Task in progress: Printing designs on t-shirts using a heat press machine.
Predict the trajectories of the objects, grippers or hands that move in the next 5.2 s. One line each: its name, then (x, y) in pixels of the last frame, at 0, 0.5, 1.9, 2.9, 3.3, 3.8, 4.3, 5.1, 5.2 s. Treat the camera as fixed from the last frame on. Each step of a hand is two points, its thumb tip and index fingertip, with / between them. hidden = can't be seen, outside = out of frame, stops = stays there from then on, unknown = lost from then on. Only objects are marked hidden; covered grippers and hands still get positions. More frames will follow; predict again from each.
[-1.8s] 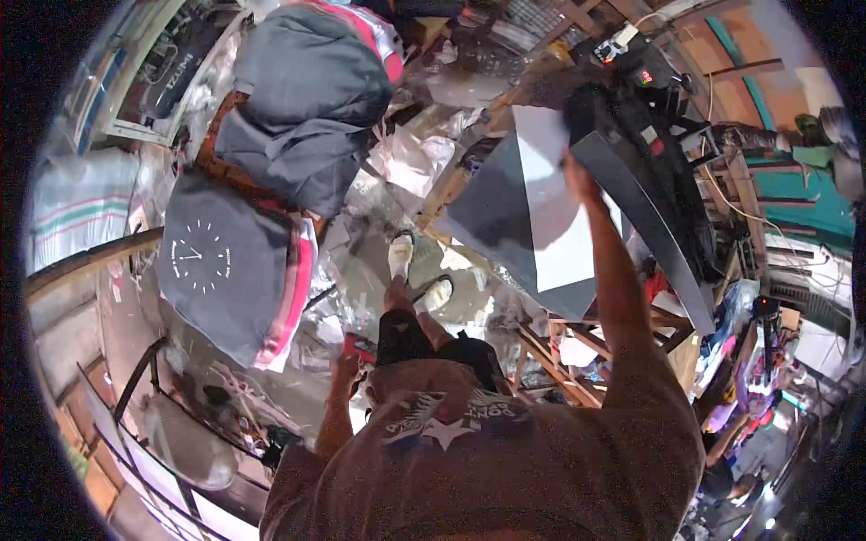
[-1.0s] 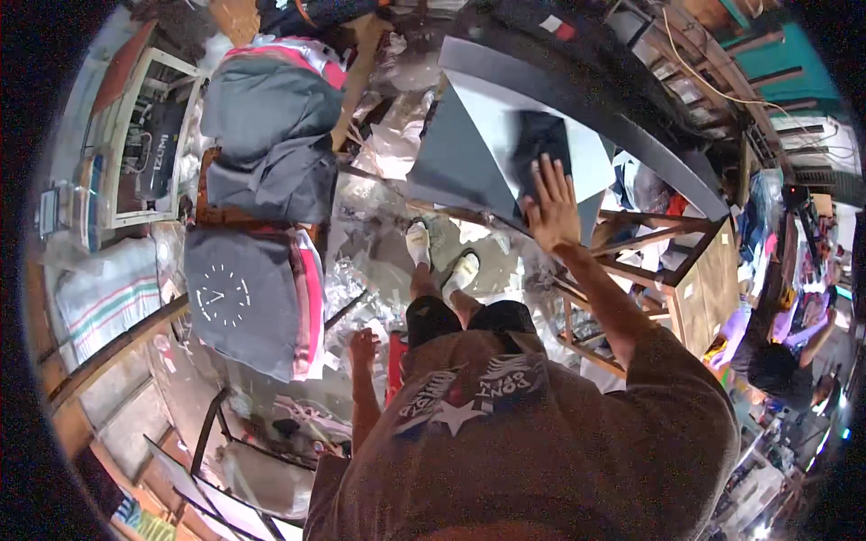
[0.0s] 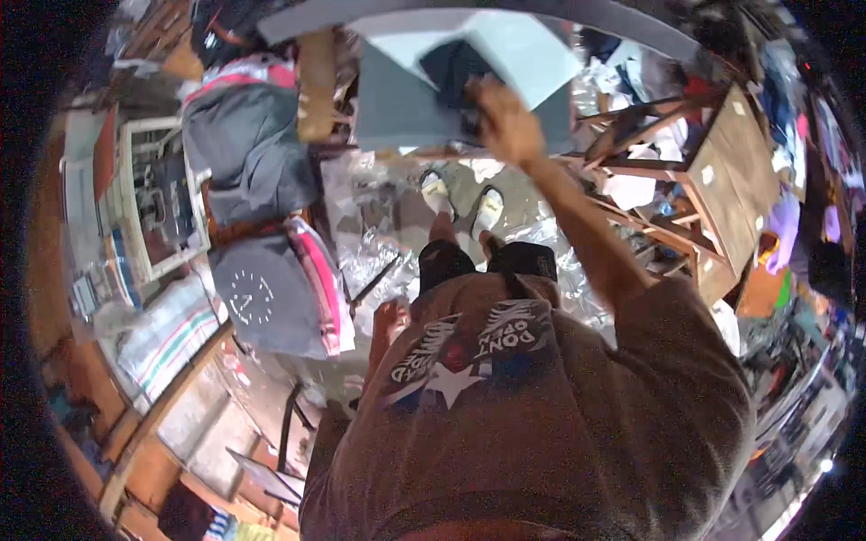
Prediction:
black wiping cloth: (457, 74) (774, 220) (735, 213) (735, 213) (735, 213) hidden hidden hidden hidden
white cover sheet: (507, 57) (507, 57) hidden (720, 131) (731, 110) stops
grey clock-print t-shirt: (403, 111) (403, 111) (403, 111) (403, 111) (465, 71) (420, 211) (230, 302) (287, 295) (286, 285)
left hand: (394, 301)/(402, 303) (409, 198)/(404, 197) (450, 114)/(394, 72) (348, 128)/(353, 129) (364, 135)/(361, 137) (290, 293)/(304, 266) (179, 402)/(177, 388) (350, 346)/(356, 348) (343, 345)/(346, 350)
right hand: (488, 121)/(481, 97) (782, 225)/(784, 200) (603, 12)/(599, 3) (786, 222)/(784, 221) (538, 131)/(548, 130) (667, 193)/(657, 148) (127, 211)/(133, 209) (310, 220)/(316, 215) (322, 204)/(328, 199)

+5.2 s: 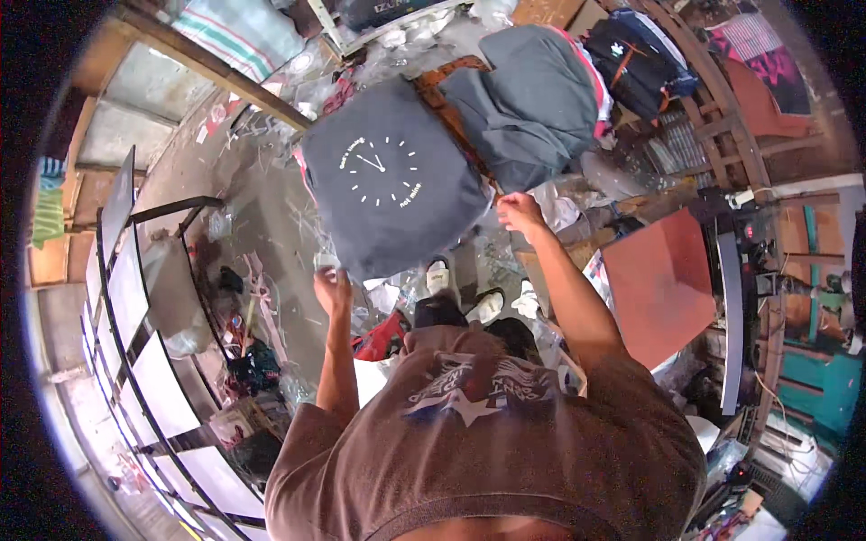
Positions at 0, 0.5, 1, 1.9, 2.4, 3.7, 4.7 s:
grey clock-print t-shirt: (517, 119) (521, 127) (536, 96) (599, 197) (620, 438) (646, 501) (712, 344)
left hand: (342, 266)/(334, 270) (505, 136)/(500, 120) (532, 63)/(528, 60) (581, 109)/(565, 100) (633, 391)/(627, 389) (636, 368)/(645, 343) (745, 252)/(741, 232)
right hand: (496, 201)/(498, 204) (546, 173)/(558, 163) (593, 89)/(596, 87) (656, 314)/(659, 317) (661, 415)/(683, 399) outside/(644, 540) (727, 434)/(728, 424)

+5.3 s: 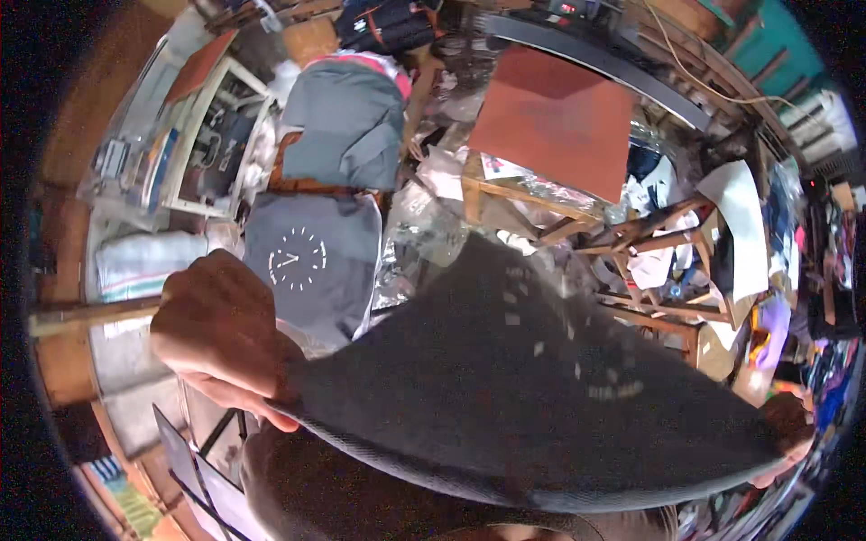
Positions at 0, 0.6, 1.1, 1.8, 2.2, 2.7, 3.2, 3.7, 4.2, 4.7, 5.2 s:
white cover sheet: (739, 223) (739, 223) (739, 223) (739, 223) (739, 223) (739, 223) (739, 223) (739, 223) (739, 223) (748, 220) (741, 200)
grey clock-print t-shirt: (521, 385) (579, 176) (580, 126) (662, 202) (596, 217) (641, 66) (569, 120) (564, 127) (567, 128) (520, 109) (520, 109)
left hand: (297, 399)/(283, 361) (496, 43)/(483, 52) (483, 135)/(476, 135) (380, 216)/(364, 201) (477, 102)/(465, 107) (511, 15)/(503, 17) (487, 144)/(479, 142) (471, 175)/(467, 170) (522, 150)/(515, 118) (477, 206)/(470, 179) (528, 98)/(523, 88)
right hand: (783, 423)/(783, 427) (713, 131)/(704, 128) (653, 204)/(652, 199) (763, 361)/(758, 360) (733, 194)/(724, 191) (759, 152)/(748, 148) (628, 209)/(627, 198) (617, 226)/(616, 224) (597, 186)/(613, 167) (712, 226)/(742, 215) (741, 234)/(745, 231)

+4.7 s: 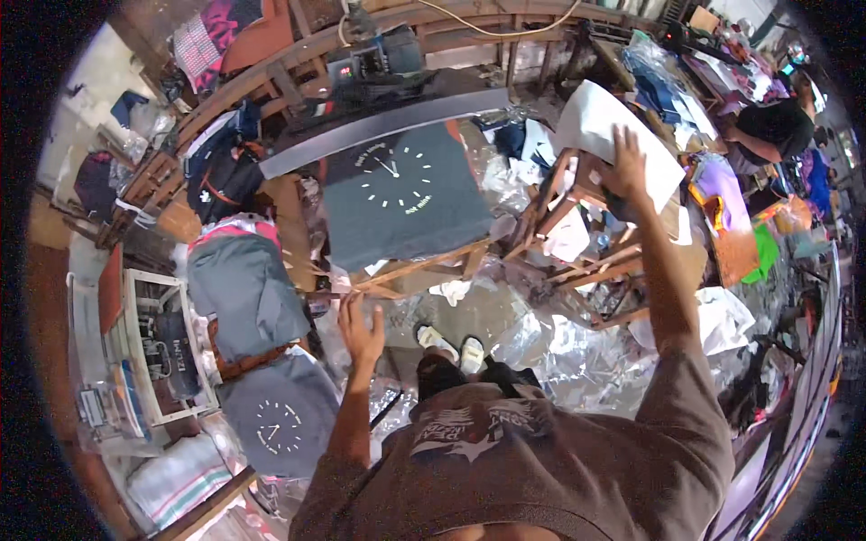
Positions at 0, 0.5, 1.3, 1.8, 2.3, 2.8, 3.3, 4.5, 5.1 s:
white cover sheet: (616, 138) (594, 120) (431, 196) (411, 186) (441, 198) (408, 179) (406, 174) hidden hidden
black heat press lid with lever handle: (382, 111) (382, 111) (382, 111) (382, 111) (382, 111) (382, 111) (393, 100) (396, 180) (403, 182)
left hand: (375, 306)/(356, 288) (360, 178)/(353, 169) (352, 210)/(344, 199) (409, 212)/(387, 188) (456, 243)/(442, 213) (410, 204)/(392, 178) (382, 251)/(359, 240) (400, 366)/(406, 368) (419, 371)/(427, 378)
right hand: (591, 162)/(612, 130) (622, 149)/(625, 141) (381, 205)/(402, 222) (417, 207)/(390, 197) (449, 101)/(428, 99) (490, 18)/(465, 17) outside (376, 202)/(397, 216) (468, 308)/(474, 308)

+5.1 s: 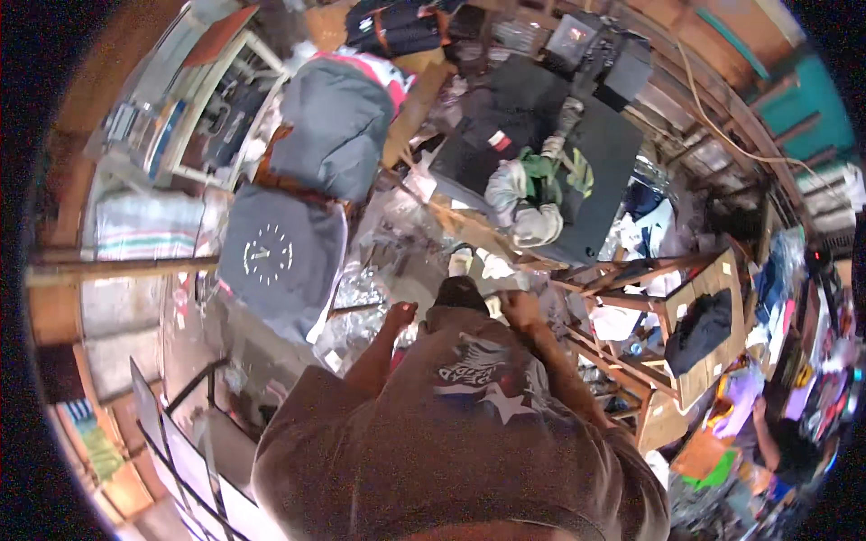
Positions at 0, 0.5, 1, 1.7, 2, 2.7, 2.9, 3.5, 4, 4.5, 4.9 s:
left hand: (415, 303)/(415, 313) (418, 296)/(422, 308) (404, 295)/(406, 310) (395, 249)/(401, 252) (407, 225)/(410, 230) (393, 236)/(398, 242) (392, 248)/(394, 252) (391, 240)/(395, 241) (377, 248)/(386, 246) (374, 247)/(385, 245) (372, 240)/(387, 237)
right hand: (500, 298)/(503, 300) (570, 336)/(550, 339) (535, 308)/(526, 309) (532, 303)/(527, 302) (508, 332)/(512, 330) (503, 316)/(504, 318) (512, 321)/(514, 322) (490, 175)/(518, 169) (492, 177)/(506, 171) (489, 182)/(498, 171) (493, 188)/(500, 184)

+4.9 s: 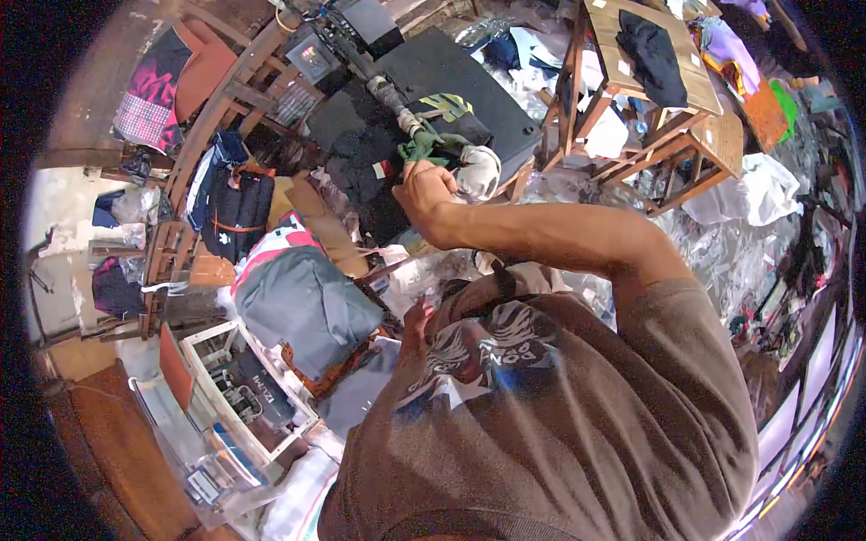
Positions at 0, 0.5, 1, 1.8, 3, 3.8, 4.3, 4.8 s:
black heat press lid with lever handle: (419, 128) (422, 128) (424, 130) (425, 128) (438, 132) (440, 129) (427, 125) (411, 110)
left hand: (421, 325)/(425, 310) (422, 321)/(424, 310) (439, 327)/(440, 318) (451, 325)/(450, 320) (456, 306)/(457, 303) (451, 284)/(459, 280) (436, 291)/(442, 288) (465, 285)/(459, 282)
right hand: (425, 194)/(425, 185) (421, 206)/(416, 191) (421, 200)/(422, 190) (447, 216)/(419, 176) (463, 195)/(434, 148) (471, 187)/(436, 151) (458, 171)/(424, 126) (343, 40)/(290, 22)

